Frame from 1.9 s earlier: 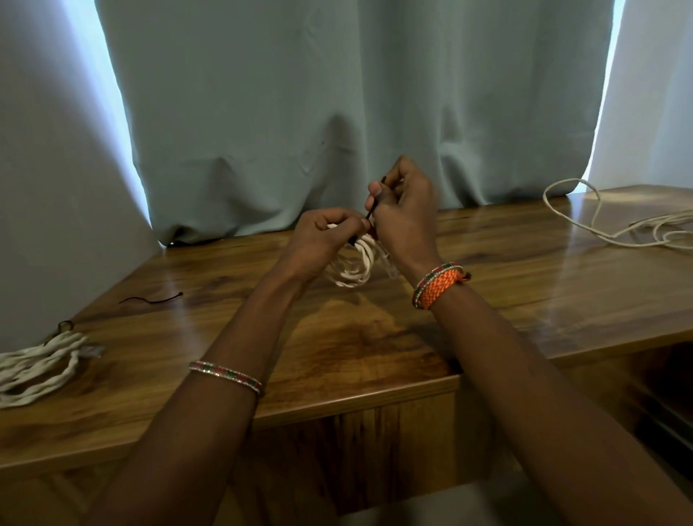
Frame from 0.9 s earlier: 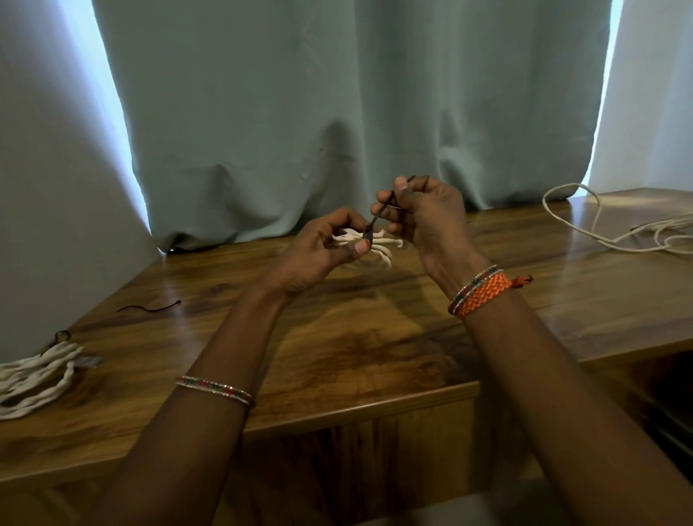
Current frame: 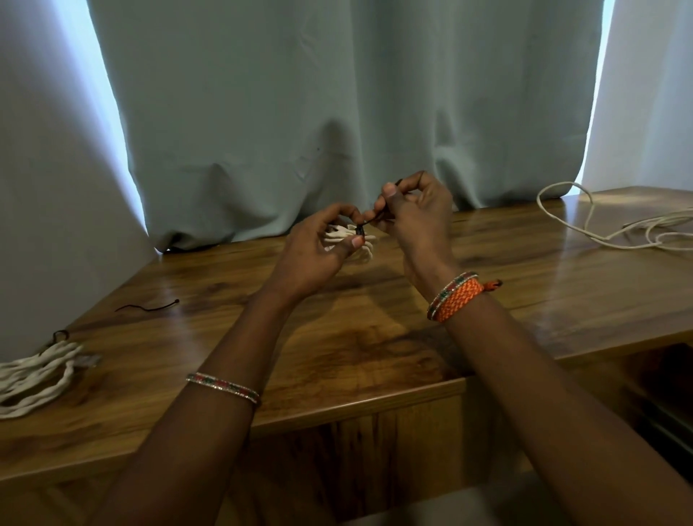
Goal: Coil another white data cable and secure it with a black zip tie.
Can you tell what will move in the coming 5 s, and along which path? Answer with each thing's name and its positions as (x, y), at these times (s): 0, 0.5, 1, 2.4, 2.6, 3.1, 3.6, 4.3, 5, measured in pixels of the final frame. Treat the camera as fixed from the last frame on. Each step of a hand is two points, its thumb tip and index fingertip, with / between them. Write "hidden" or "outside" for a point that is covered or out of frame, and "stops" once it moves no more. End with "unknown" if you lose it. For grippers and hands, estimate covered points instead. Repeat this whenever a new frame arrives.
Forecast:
coiled white twisted cable: (346, 237) (339, 227) (338, 226) (358, 239) (357, 243) (360, 252) (364, 273) (364, 283) (356, 287)
black zip tie: (366, 222) (359, 211) (357, 209) (366, 193) (357, 200) (358, 205) (366, 226) (374, 227) (364, 237)
left hand: (367, 237)/(365, 221) (360, 222)/(350, 203) (357, 221)/(348, 204) (356, 213)/(357, 205) (364, 216)/(370, 211) (358, 205)/(366, 216) (360, 233)/(373, 234) (379, 231)/(375, 242) (362, 241)/(351, 243)
right hand: (387, 187)/(394, 191) (386, 178)/(390, 182) (387, 174)/(396, 181) (354, 168)/(368, 161) (364, 160)/(374, 164) (352, 162)/(363, 165) (379, 188)/(383, 189) (372, 188)/(380, 194) (366, 200)/(375, 201)

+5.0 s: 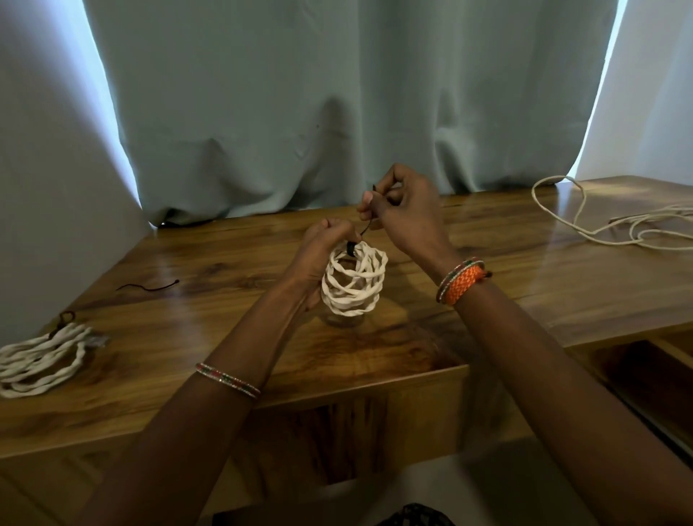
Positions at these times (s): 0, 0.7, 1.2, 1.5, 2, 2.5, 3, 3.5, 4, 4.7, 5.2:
coiled white twisted cable: (353, 280) (348, 282) (344, 284) (353, 293) (353, 295) (350, 295) (348, 295) (346, 294) (346, 290) (348, 272) (364, 253)
black zip tie: (363, 231) (367, 232) (370, 226) (377, 244) (377, 244) (368, 249) (368, 252) (365, 252) (362, 251) (349, 231) (369, 220)
left hand: (361, 236)/(350, 238) (359, 242)/(365, 226) (361, 244)/(371, 225) (371, 256)/(376, 232) (369, 255)/(375, 234) (369, 255)/(381, 236) (368, 257)/(379, 236) (364, 250)/(377, 233) (357, 246)/(371, 232) (341, 229)/(332, 216) (363, 243)/(358, 236)
right hand: (366, 194)/(375, 197) (379, 211)/(374, 204) (391, 207)/(377, 202) (371, 218)/(369, 214) (385, 208)/(381, 201) (375, 241)/(371, 244) (377, 246)/(370, 248) (374, 246)/(367, 245) (370, 251)/(369, 240) (363, 251)/(361, 242) (374, 249)/(366, 254)

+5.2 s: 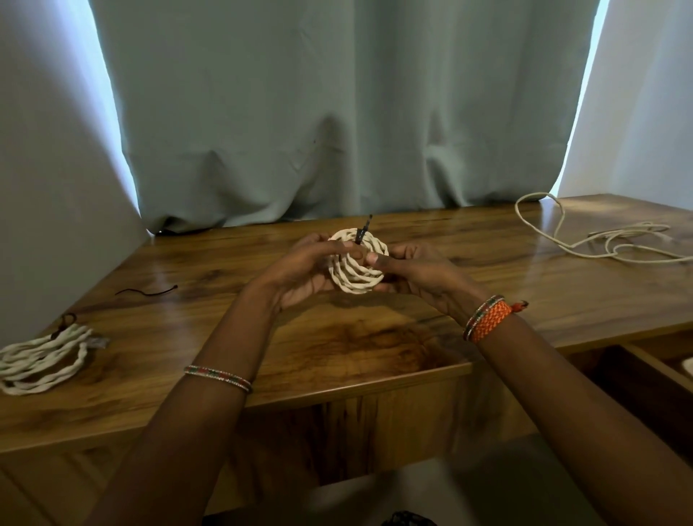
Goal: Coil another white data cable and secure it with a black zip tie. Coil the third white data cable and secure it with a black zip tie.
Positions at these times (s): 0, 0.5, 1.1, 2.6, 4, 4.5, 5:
coiled white twisted cable: (357, 261) (323, 266) (94, 279) hidden hidden (108, 301) (108, 301)
black zip tie: (363, 230) (330, 238) (124, 252) hidden hidden (118, 279) (118, 279)
long white data cable: (596, 237) (596, 237) (596, 237) (596, 237) (456, 226) (422, 250) (429, 249)
left hand: (356, 252)/(352, 246) (315, 266)/(311, 245) outside/(16, 235) (479, 251)/(462, 215) (398, 241)/(405, 227) (388, 259)/(385, 250) (358, 224)/(346, 246)
right hand: (366, 257)/(360, 262) (334, 262)/(336, 267) (123, 270)/(128, 274) (553, 251)/(586, 231) (435, 238)/(431, 236) (457, 241)/(452, 248) (469, 232)/(468, 217)

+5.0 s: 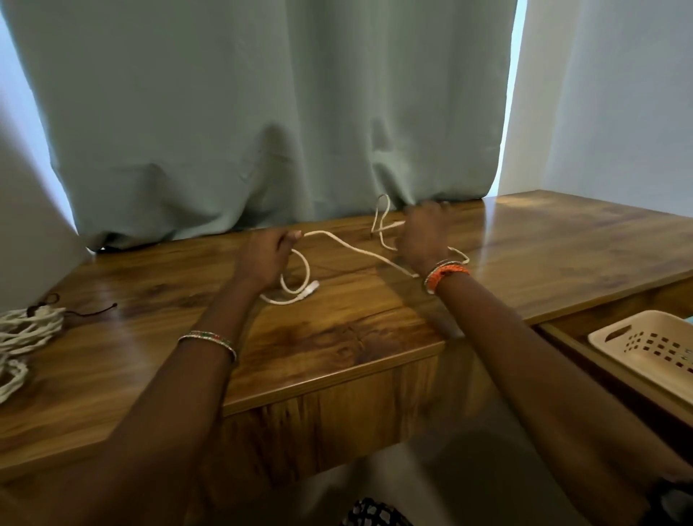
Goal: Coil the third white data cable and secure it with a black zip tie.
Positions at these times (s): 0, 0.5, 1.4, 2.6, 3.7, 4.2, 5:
long white data cable: (363, 251) (372, 251) (332, 221) (293, 217) (321, 244) (295, 230) (273, 250)
left hand: (299, 230)/(290, 252) (249, 213)/(241, 207) (220, 221)/(239, 223) (274, 246)/(259, 261) (260, 236)/(253, 247) (243, 214)/(245, 231) (238, 228)/(247, 234)
right hand: (406, 232)/(405, 218) (279, 215)/(270, 247) (345, 213)/(352, 219) (307, 232)/(302, 202) (278, 244)/(264, 235) (288, 260)/(284, 256) (316, 211)/(307, 203)

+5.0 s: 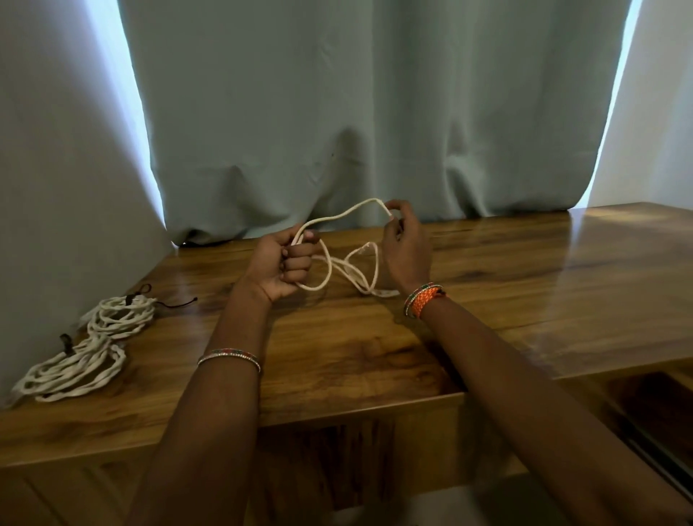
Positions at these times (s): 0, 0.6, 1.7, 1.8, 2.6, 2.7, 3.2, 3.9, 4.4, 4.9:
long white data cable: (346, 257) (340, 313) (401, 280) (397, 292) (445, 343) (451, 350) (456, 298) (423, 259) (420, 276) (444, 314)
left hand: (315, 233)/(325, 240) (296, 219)/(305, 224) (332, 232)/(326, 227) (330, 223)/(325, 218) (333, 248)/(343, 256) (332, 249)/(341, 259) (339, 259)/(355, 262) (345, 227)/(348, 240) (325, 223)/(333, 229) (319, 214)/(327, 222)
right hand: (394, 219)/(385, 210) (333, 283)/(330, 277) (343, 214)/(327, 206) (330, 195)/(310, 213) (347, 297)/(346, 292) (347, 298)/(349, 302) (356, 228)/(367, 227) (360, 277)/(360, 258) (358, 290)/(358, 276) (347, 310)/(344, 296)

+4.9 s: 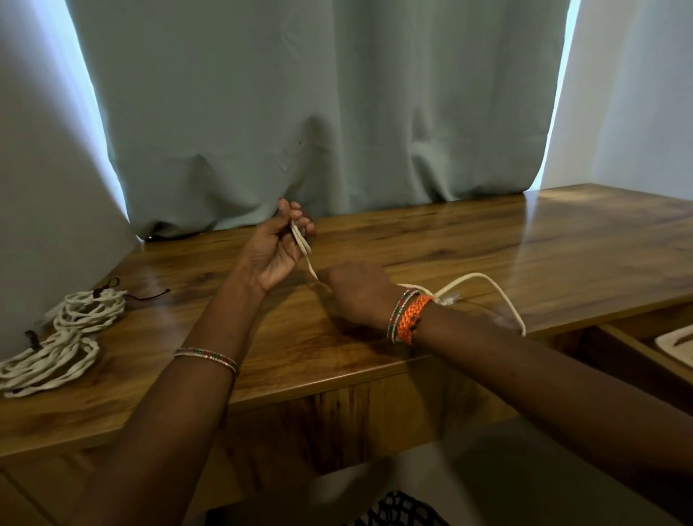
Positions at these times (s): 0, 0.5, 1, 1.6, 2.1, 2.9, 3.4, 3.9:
long white data cable: (412, 289) (378, 325) (347, 317) (353, 248) (374, 216) (311, 230) (295, 290) (300, 281)
left hand: (290, 199)/(298, 206) (300, 203)/(308, 210) (317, 227)/(328, 242) (344, 240)/(328, 272) (328, 234)/(311, 248) (288, 197)/(290, 216) (310, 197)/(308, 218) (307, 223)/(316, 238)
right hand: (322, 290)/(318, 278) (340, 277)/(337, 272) (327, 276)/(322, 258) (408, 193)/(407, 192) (332, 230)/(313, 208) (338, 219)/(341, 229) unknown

